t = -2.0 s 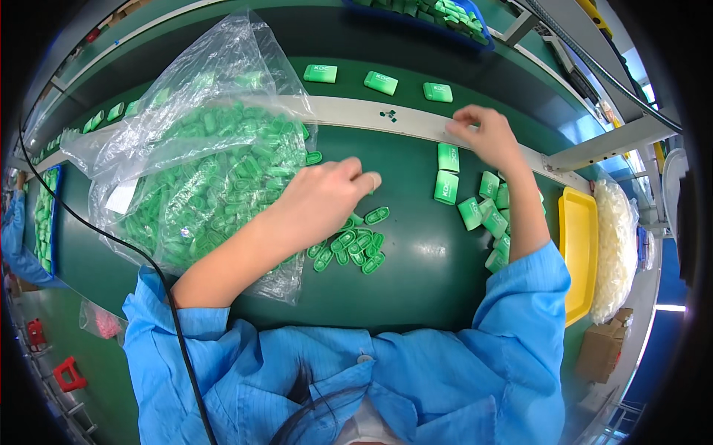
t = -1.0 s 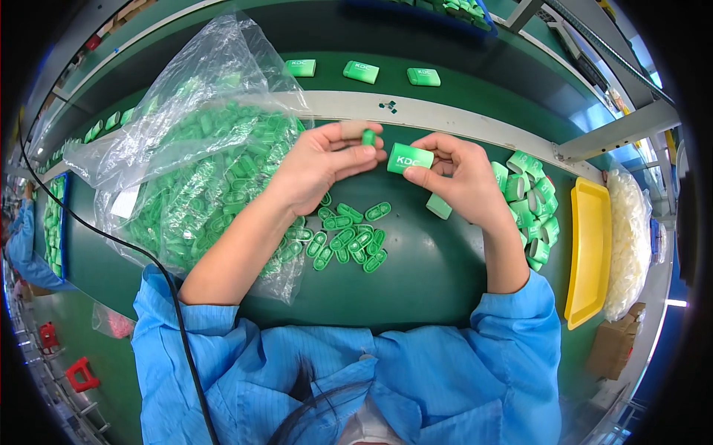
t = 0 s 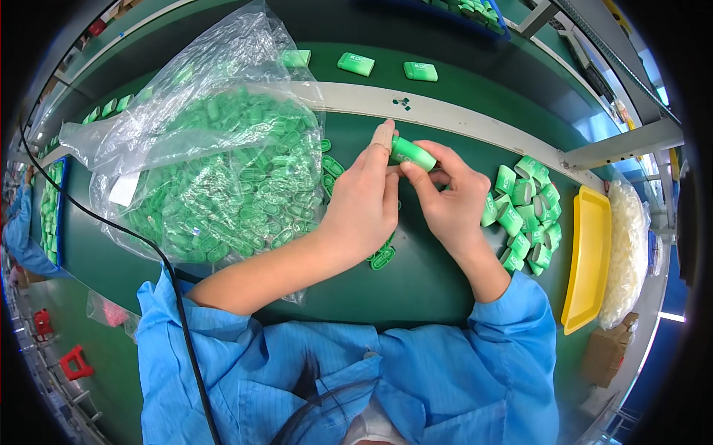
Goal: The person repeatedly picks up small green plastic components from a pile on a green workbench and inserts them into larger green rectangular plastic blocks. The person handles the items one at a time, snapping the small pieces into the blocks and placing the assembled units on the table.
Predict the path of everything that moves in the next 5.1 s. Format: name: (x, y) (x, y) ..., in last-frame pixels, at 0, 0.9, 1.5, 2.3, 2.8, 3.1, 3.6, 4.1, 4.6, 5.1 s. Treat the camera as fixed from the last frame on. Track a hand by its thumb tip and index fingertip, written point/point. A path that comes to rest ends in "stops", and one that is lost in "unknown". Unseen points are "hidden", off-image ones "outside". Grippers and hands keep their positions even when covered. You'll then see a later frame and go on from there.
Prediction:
green KDC block: (413, 154) (459, 87) (415, 73) stops
green KDC block: (451, 204) (451, 204) (431, 169) (418, 160) (419, 160) (415, 158) (414, 143) (441, 78) stops
green KDC block: hidden hidden hidden hidden hidden hidden hidden hidden (521, 157) (500, 123)
small green oval cap: hidden (394, 207) (390, 144) (394, 150) (398, 154) (394, 153) hidden hidden hidden hidden
small green oval cap: hidden hidden hidden hidden hidden hidden hidden (388, 251) (412, 225) (412, 225)
left hand: (386, 172)/(387, 122) (387, 214)/(391, 194) (390, 152)/(392, 137) (390, 163)/(394, 142) (392, 166)/(396, 141) (388, 168)/(390, 141) (400, 177)/(388, 116) (375, 267)/(404, 226) (393, 155)/(395, 116) (312, 139)/(320, 110)
right hand: (407, 164)/(414, 146) (467, 94)/(475, 89) (417, 184)/(433, 147) (413, 168)/(410, 144) (417, 168)/(416, 142) (415, 170)/(413, 145) (419, 150)/(423, 127) (491, 102)/(497, 84) (540, 198)/(545, 179) (493, 127)/(500, 113)

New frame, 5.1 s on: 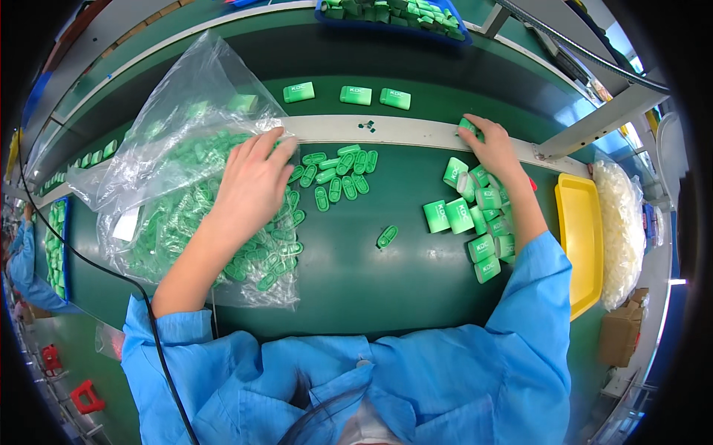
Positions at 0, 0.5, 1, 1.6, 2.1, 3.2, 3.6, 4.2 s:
green KDC block: (469, 127) (416, 150) (388, 147) (397, 153) (393, 155) (401, 101) (391, 99) (391, 99)
green KDC block: hidden hidden hidden hidden hidden (446, 160) (446, 161) (394, 162)
small green oval cap: (371, 161) (371, 158) (368, 144) (364, 142) (376, 155) hidden hidden hidden
small green oval cap: hidden hidden (376, 176) (376, 176) (376, 176) (380, 166) (381, 163) (374, 154)
left hand: (291, 168)/(295, 141) (346, 168)/(365, 156) (367, 156)/(369, 139) (364, 150)/(369, 134) (374, 166)/(377, 147) (377, 185)/(392, 177) (384, 169)/(392, 151) (375, 165)/(377, 148)
right hand: (462, 133)/(468, 118) (411, 152)/(410, 135) (387, 161)/(388, 139) (397, 172)/(398, 159) (393, 166)/(388, 158) (409, 100)/(417, 98) (444, 165)/(455, 153) (390, 175)/(388, 169)

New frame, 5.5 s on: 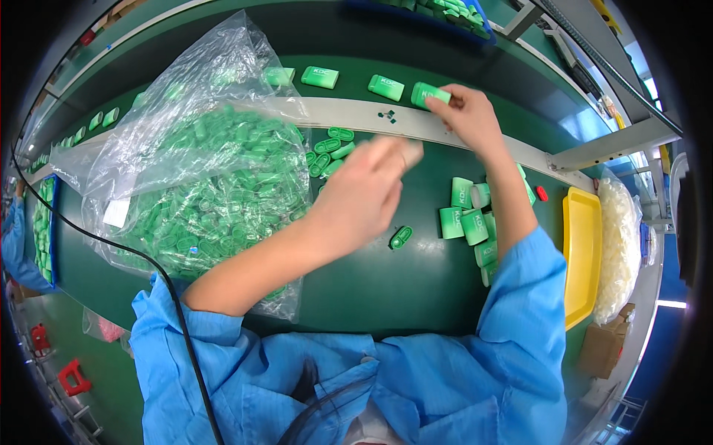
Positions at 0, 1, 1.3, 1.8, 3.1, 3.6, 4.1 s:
green KDC block: (461, 192) (420, 165) (420, 165) (418, 165) (427, 112) (405, 93) (405, 93)
green KDC block: hidden hidden hidden hidden (457, 186) (457, 186) (416, 166)
small green oval cap: (401, 237) (394, 154) (391, 156) (394, 160) hidden hidden hidden
small green oval cap: hidden hidden hidden hidden (385, 144) (394, 148) (395, 160)
left hand: (399, 193)/(414, 164) (392, 165)/(390, 154) (390, 164)/(396, 148) (390, 171)/(395, 147) (372, 154)/(377, 109) (385, 156)/(386, 138) (403, 173)/(405, 156)
right hand: (428, 105)/(435, 104) (416, 171)/(420, 148) (414, 173)/(415, 153) (413, 177)/(415, 156) (426, 119)/(433, 109) (459, 156)/(469, 143) (418, 177)/(426, 158)

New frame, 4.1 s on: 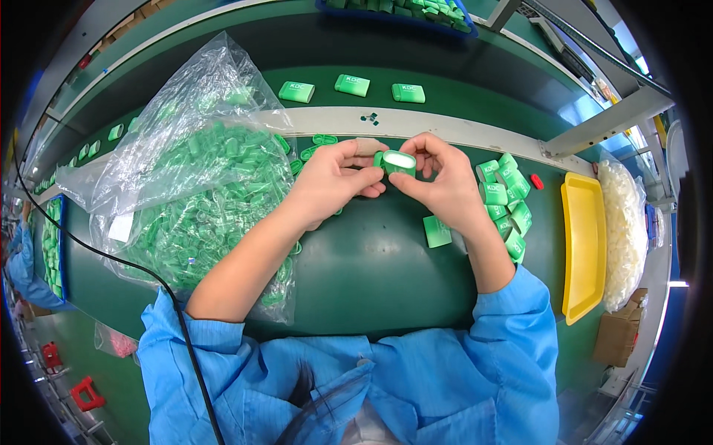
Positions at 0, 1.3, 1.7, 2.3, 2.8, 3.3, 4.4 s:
green KDC block: (399, 164) (404, 163) (399, 167) (416, 95) (404, 97) stops
green KDC block: hidden hidden hidden hidden (463, 198) (407, 155) (403, 163)
left hand: (386, 171)/(388, 155) (384, 173)/(382, 152) (377, 184)/(379, 149) (315, 128)/(325, 113) (371, 160)/(377, 145) (383, 165)/(386, 152) (382, 175)/(383, 146)
right hand: (402, 175)/(408, 155) (402, 178)/(398, 161) (398, 179)/(398, 161) (422, 95)/(429, 91) (459, 209)/(457, 182) (406, 153)/(394, 152) (402, 175)/(401, 160)

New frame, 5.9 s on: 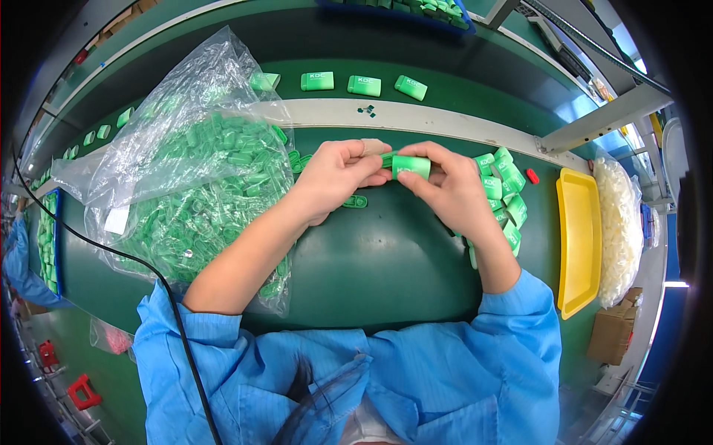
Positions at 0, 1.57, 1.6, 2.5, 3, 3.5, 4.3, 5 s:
green KDC block: (411, 168) (388, 139) (389, 128) (406, 85) stops
green KDC block: hidden hidden hidden (452, 180) (456, 128) (423, 150) (398, 152) (420, 83)
small green oval cap: hidden hidden hidden (382, 159) (416, 182) (381, 134) (384, 149) hidden
left hand: (383, 159)/(389, 150) (373, 159)/(373, 120) (369, 153)/(369, 114) (374, 170)/(383, 154) (386, 174)/(393, 160) (381, 149)/(382, 145) (373, 169)/(378, 135) (356, 208)/(364, 190)
right hand: (404, 178)/(407, 161) (396, 148)/(402, 129) (399, 133)/(405, 116) (451, 191)/(454, 169) (449, 141)/(451, 126) (418, 157)/(416, 142) (400, 165)/(402, 145) (432, 86)/(443, 79)

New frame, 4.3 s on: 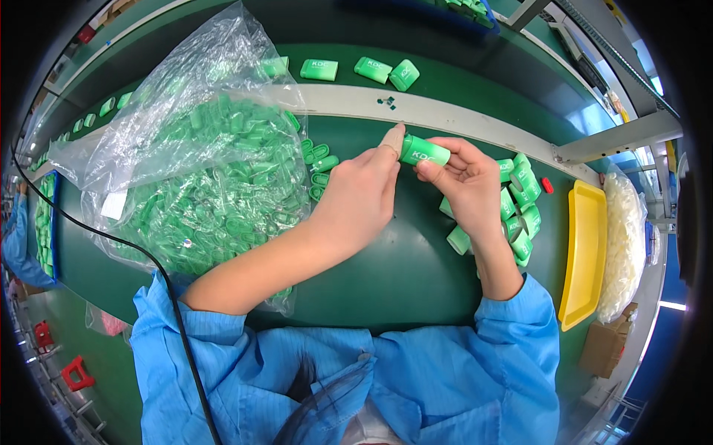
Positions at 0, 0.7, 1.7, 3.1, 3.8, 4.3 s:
green KDC block: (426, 152) (443, 79) (421, 73) stops
green KDC block: (448, 207) (448, 207) (415, 154) (452, 85) stops
green KDC block: hidden hidden hidden hidden (502, 175) (477, 188)
small green oval cap: (374, 200) (377, 201) (391, 140) hidden hidden hidden
small green oval cap: hidden hidden hidden hidden (374, 145) (390, 141)
left hand: (392, 166)/(399, 130) (369, 205)/(379, 186) (391, 153)/(394, 132) (335, 136)/(352, 113) (360, 142)/(373, 129) (383, 156)/(387, 139)
right hand: (420, 164)/(423, 142) (454, 82)/(465, 76) (418, 163)/(411, 149) (456, 86)/(455, 86) (498, 184)/(498, 154) (481, 192)/(476, 161)

